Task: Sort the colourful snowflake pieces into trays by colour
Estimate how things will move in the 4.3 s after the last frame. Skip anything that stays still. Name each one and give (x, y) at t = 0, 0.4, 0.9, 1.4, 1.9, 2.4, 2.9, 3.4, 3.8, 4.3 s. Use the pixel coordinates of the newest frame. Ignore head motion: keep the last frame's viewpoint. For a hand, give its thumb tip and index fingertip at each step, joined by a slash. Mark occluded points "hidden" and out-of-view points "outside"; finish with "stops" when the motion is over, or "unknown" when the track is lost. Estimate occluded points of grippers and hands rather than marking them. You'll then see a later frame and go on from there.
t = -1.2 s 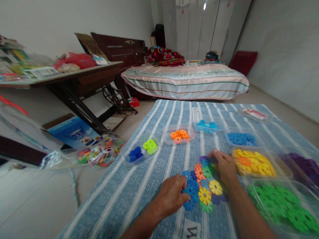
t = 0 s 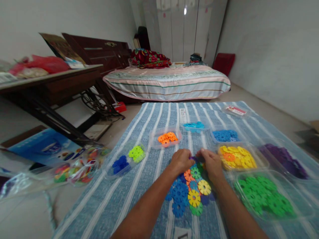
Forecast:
purple snowflake piece: (195, 159) (196, 160) (193, 161) (194, 162) (256, 153) hidden hidden hidden hidden hidden
small light blue snowflake piece: hidden (192, 162) (180, 163) (177, 161) (177, 159) (177, 160) (177, 161) (178, 162) stops
left hand: (193, 162)/(191, 160) (193, 167)/(192, 161) (179, 166)/(183, 160) (178, 163)/(182, 159) (178, 161)/(181, 158) (178, 162)/(182, 159) (178, 163)/(182, 161) (178, 164)/(182, 161) (179, 163)/(182, 161) (181, 163)/(183, 159)
right hand: (202, 149)/(198, 155) (201, 149)/(198, 155) (193, 160)/(192, 156) (196, 159)/(195, 162) (258, 150)/(256, 150) (242, 174)/(238, 171) (202, 186)/(201, 180) (203, 186)/(202, 177) (208, 178)/(206, 178) (198, 188)/(202, 170)

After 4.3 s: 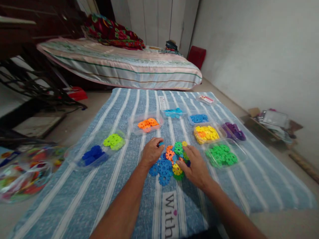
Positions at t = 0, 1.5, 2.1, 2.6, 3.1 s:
pile of mixed-colour snowflake pieces: (170, 164) (169, 156) (163, 154) stops
left hand: (163, 145)/(165, 142) (174, 166)/(169, 150) (159, 161)/(159, 152) (158, 161)/(156, 159) (154, 160)/(155, 159)
right hand: (180, 162)/(182, 147) (170, 137)/(167, 139) (179, 143)/(176, 142) (175, 146)/(174, 144) (176, 147)/(173, 145)

